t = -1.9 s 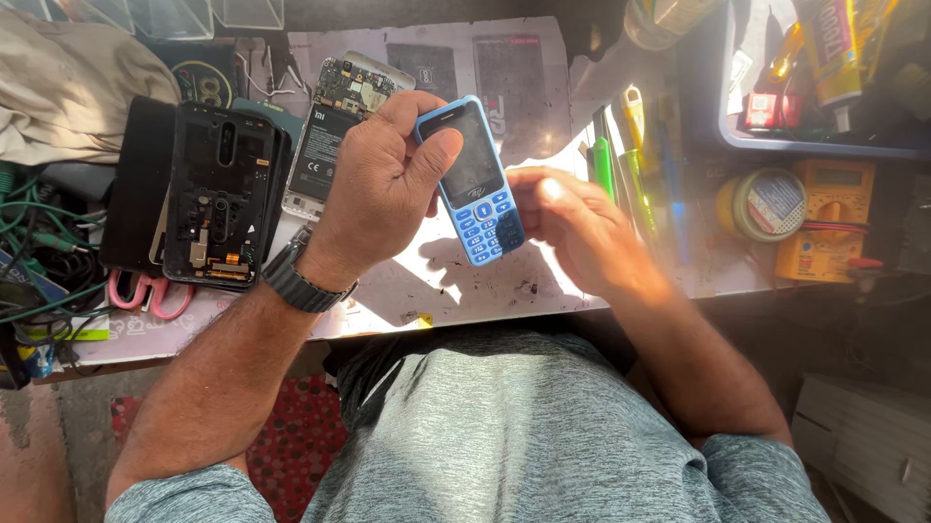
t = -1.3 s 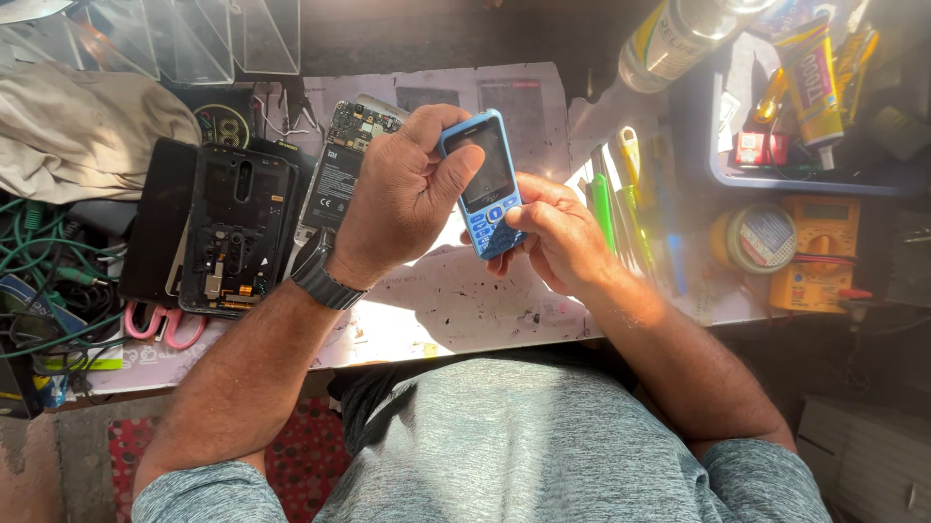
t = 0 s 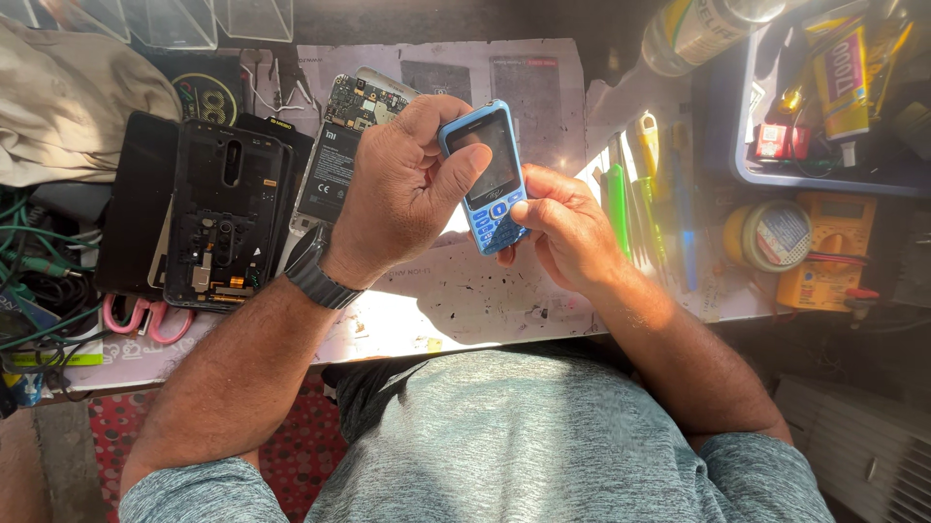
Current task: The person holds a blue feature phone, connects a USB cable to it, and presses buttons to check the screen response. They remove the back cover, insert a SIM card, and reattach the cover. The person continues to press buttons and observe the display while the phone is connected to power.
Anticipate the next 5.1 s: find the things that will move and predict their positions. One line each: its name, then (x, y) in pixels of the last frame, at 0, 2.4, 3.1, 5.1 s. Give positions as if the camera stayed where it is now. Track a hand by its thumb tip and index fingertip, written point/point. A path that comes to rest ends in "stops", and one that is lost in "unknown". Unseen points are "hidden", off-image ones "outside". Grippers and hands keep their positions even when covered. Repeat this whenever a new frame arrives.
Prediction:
blue feature phone: (487, 177) (485, 186) hidden (506, 173)
left hand: (485, 156)/(477, 133) (503, 167)/(516, 165) (566, 190)/(567, 173) (529, 170)/(527, 152)

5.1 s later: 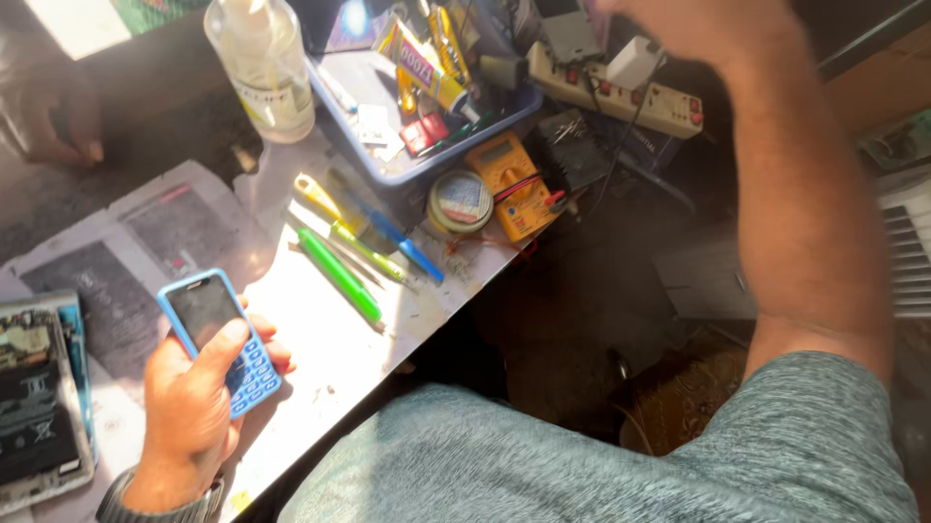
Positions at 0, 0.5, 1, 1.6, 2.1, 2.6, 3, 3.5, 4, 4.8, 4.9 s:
blue feature phone: (220, 344) (208, 349) (205, 336) (686, 241) (669, 369) (642, 453) (623, 430) (612, 386) (597, 353) (583, 343) (582, 343)
black charger adapter: hidden hidden hidden hidden hidden hidden (727, 79) (696, 79) (680, 87) (676, 98) (678, 99)
black USB cable: hidden hidden hidden hidden hidden hidden (627, 294) (611, 305) (592, 291) (589, 270) (590, 270)
left hand: (235, 329)/(234, 311) (220, 332)/(236, 318) (224, 322)/(232, 300) (686, 301)/(709, 208) (671, 407)/(695, 372) (616, 468)/(637, 451) (604, 448)/(615, 430) (609, 412)/(607, 393) (595, 381)/(591, 361) (580, 368)/(572, 354) (578, 367)/(570, 353)
right hand: (607, 12)/(618, 24) (494, 96)/(505, 50) (645, 105)/(659, 70) (858, 192)/(865, 174) unknown

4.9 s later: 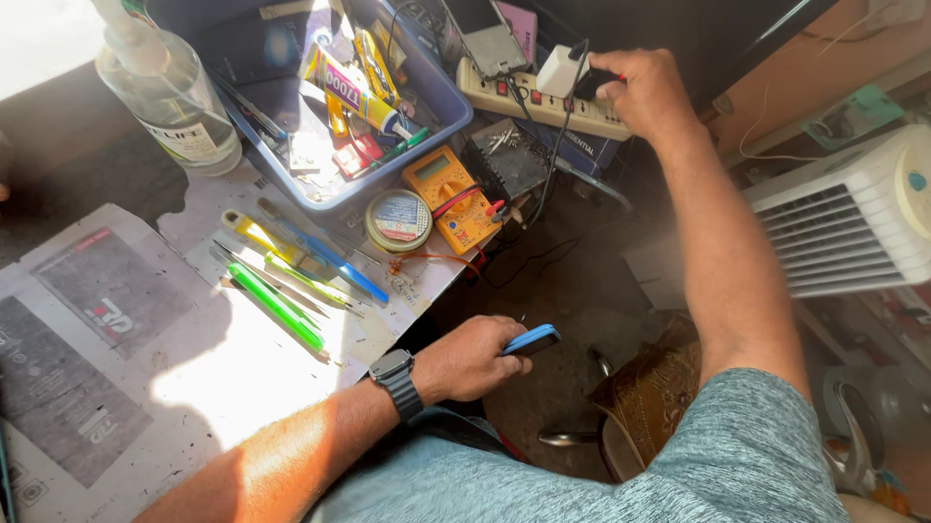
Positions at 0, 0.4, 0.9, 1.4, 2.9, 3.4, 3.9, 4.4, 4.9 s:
blue feature phone: (528, 343) (515, 332) (471, 279) (475, 290) (496, 306) (507, 310) (677, 375) (683, 383) (503, 287)
black USB cable: (538, 264) (548, 276) (563, 294) (583, 318) (566, 352) (570, 370) (729, 468) (729, 474) (567, 366)
left hand: (526, 368)/(520, 354) (526, 343)/(533, 337) (485, 276)/(500, 266) (490, 283)/(503, 277) (491, 277)/(500, 283) (500, 275)/(512, 274) (678, 331)/(690, 338) (689, 344)/(699, 355) (514, 309)/(502, 245)
right hand: (596, 90)/(591, 53) (632, 247)/(621, 251) (530, 369)/(531, 356) (650, 383)/(610, 334) (506, 332)/(520, 301) (514, 339)/(533, 312) (679, 413)/(708, 395) (683, 417)/(713, 398) (560, 378)/(555, 350)

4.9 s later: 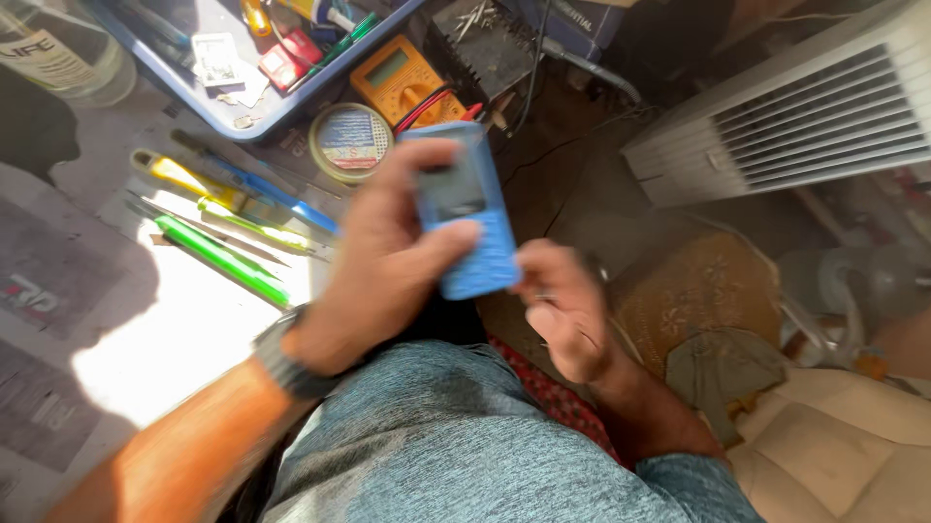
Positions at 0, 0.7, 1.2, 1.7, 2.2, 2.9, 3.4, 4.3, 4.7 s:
blue feature phone: (463, 211) (196, 315) (182, 323) (161, 327) (136, 320) (136, 320) (92, 308) (170, 270) (196, 264)
black USB cable: (541, 295) (283, 347) (237, 368) (249, 362) (256, 344) (266, 338) (287, 331) (300, 333) (300, 325)
left hand: (477, 236)/(458, 157) (180, 325)/(139, 281) (156, 335)/(114, 301) (161, 339)/(69, 307) (178, 328)/(7, 329) (188, 324)/outside (160, 330)/outside (193, 302)/(146, 253) (220, 297)/(179, 260)
right hand: (534, 309)/(527, 278) (285, 358)/(270, 328) (245, 378)/(237, 350) (256, 378)/(245, 348) (254, 358)/(250, 334) (264, 350)/(260, 328) (269, 492)/(267, 453) (225, 469)/(210, 437) (224, 469)/(206, 442)

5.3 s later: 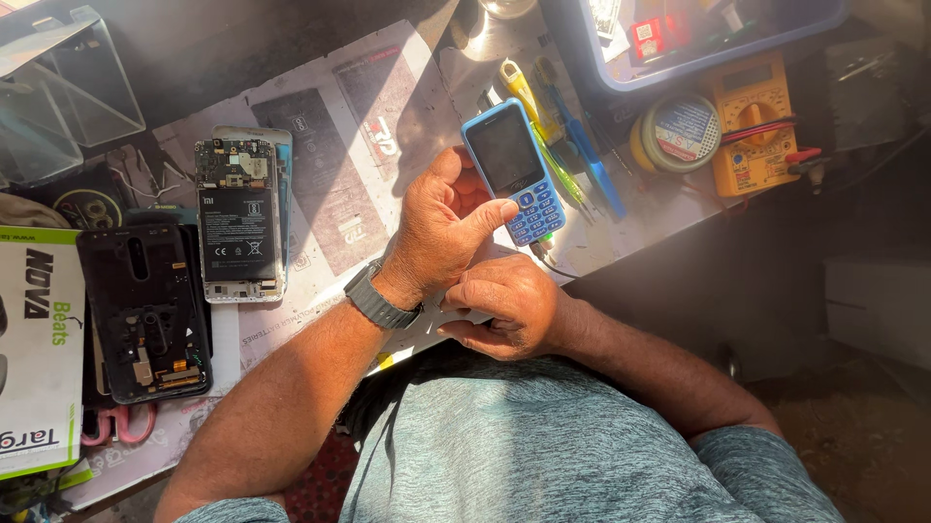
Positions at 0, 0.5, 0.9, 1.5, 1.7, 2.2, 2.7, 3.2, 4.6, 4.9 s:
left hand: (511, 208)/(501, 167) (507, 206)/(495, 163) (507, 208)/(495, 162) (517, 206)/(508, 164) (519, 210)/(518, 190) (507, 210)/(513, 188) (506, 210)/(515, 190) (510, 207)/(515, 197) (507, 205)/(509, 187) (511, 207)/(514, 172)
right hand: (447, 333)/(452, 310) (445, 336)/(451, 311) (443, 337)/(449, 314) (623, 273)/(499, 204) (557, 231)/(456, 186) (586, 211)/(455, 178) (582, 210)/(453, 178) (584, 213)/(456, 176) (582, 200)/(452, 166) (590, 195)/(461, 169)

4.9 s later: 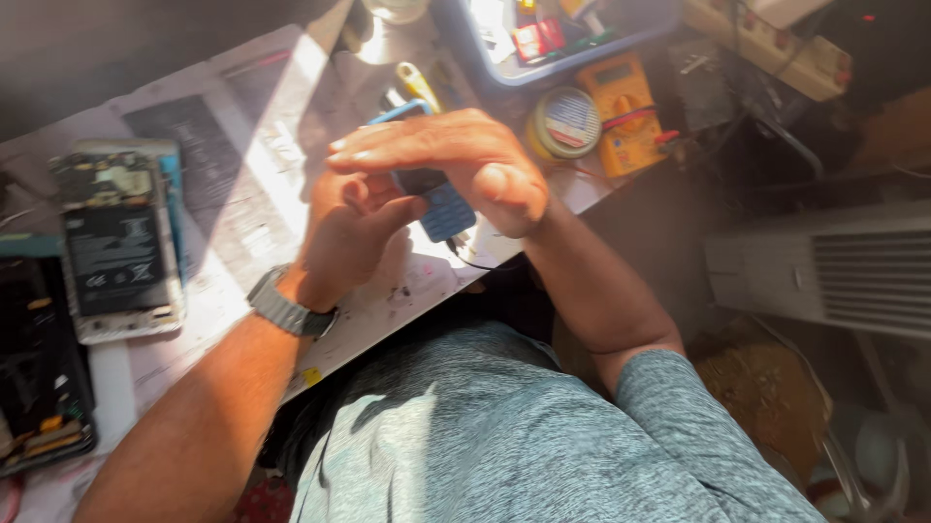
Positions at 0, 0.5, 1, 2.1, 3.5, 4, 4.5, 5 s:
black USB cable: (468, 261) (463, 265) (464, 265) (461, 266) (457, 270) stops
left hand: (423, 205)/(423, 171) (421, 208)/(423, 190) (421, 208)/(419, 181) (421, 207)/(410, 167) (418, 211)/(407, 166) (417, 211)/(410, 176) (416, 211)/(407, 174) (417, 214)/(402, 169)
right hand: (490, 177)/(367, 164) (484, 179)/(361, 168) (485, 179)/(362, 169) (479, 174)/(359, 168) (473, 180)/(358, 171) stops

